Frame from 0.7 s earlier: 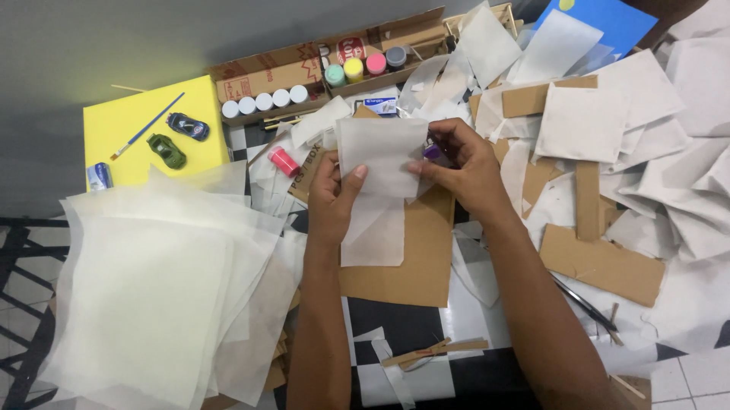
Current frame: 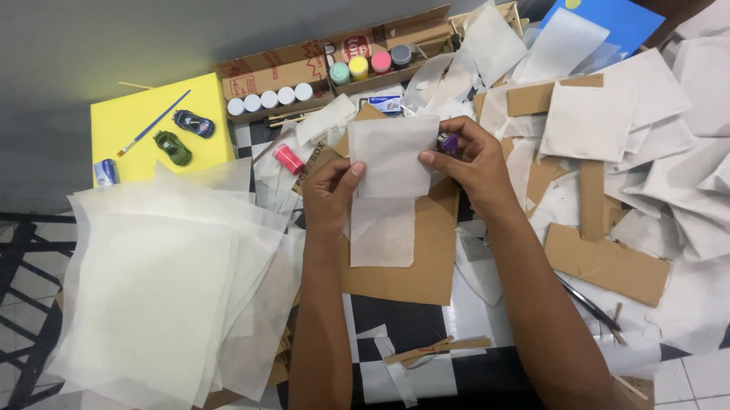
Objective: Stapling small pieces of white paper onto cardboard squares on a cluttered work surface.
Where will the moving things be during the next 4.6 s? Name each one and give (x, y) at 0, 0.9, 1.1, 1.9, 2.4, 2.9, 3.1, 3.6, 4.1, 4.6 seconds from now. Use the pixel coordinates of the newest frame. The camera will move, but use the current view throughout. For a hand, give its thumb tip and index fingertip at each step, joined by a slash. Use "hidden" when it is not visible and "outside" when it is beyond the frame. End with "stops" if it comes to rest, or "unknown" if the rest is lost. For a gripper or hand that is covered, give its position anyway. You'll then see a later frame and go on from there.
folded white paper square: (392, 157) (380, 170) (382, 172) (389, 176) (390, 177) (392, 178) (392, 180) (382, 176) (372, 177) (372, 177)
small purple stapler: (449, 143) (435, 166) (438, 167) (447, 171) (450, 173) (451, 174) (452, 174) (434, 188) (422, 202) (424, 200)
left hand: (359, 163)/(360, 164) (349, 154)/(351, 182) (350, 158)/(351, 184) (358, 163)/(356, 191) (357, 164)/(361, 185) (359, 165)/(365, 181) (361, 166)/(368, 179) (348, 162)/(352, 178) (338, 160)/(344, 177) (337, 162)/(346, 177)
right hand: (425, 157)/(437, 133) (420, 177)/(422, 151) (420, 180)/(422, 153) (427, 182)/(429, 158) (430, 185)/(432, 160) (429, 184)/(434, 166) (430, 184)/(436, 171) (419, 204)/(423, 178) (406, 219)/(414, 193) (408, 215)/(414, 193)

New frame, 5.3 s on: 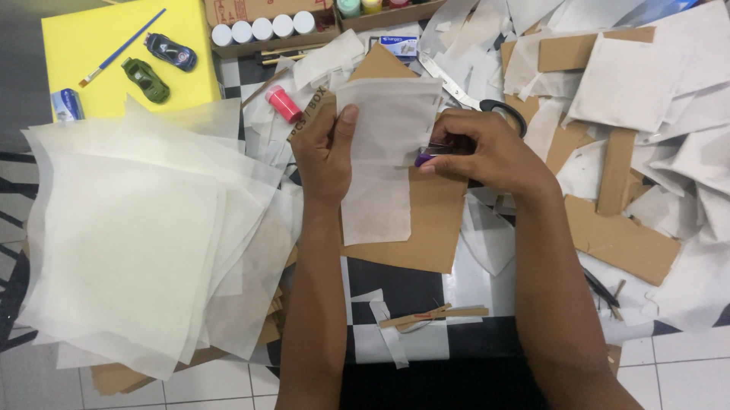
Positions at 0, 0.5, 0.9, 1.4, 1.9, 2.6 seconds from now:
folded white paper square: (386, 123) (389, 121) (322, 86) (384, 102) (392, 89) (397, 71)
translucent white paper piece: (376, 200) (376, 200) (373, 169) (393, 174) (393, 174) (391, 161)
left hand: (349, 103)/(351, 135) (351, 106)/(354, 136) (280, 96)/(294, 97) (343, 95)/(351, 89) (375, 115)/(360, 77) (357, 116)/(362, 114)
right hand: (421, 168)/(431, 150) (420, 160)/(432, 149) (407, 171)/(418, 136) (430, 120)/(441, 100) (444, 96)/(445, 89) (453, 89)/(463, 77)

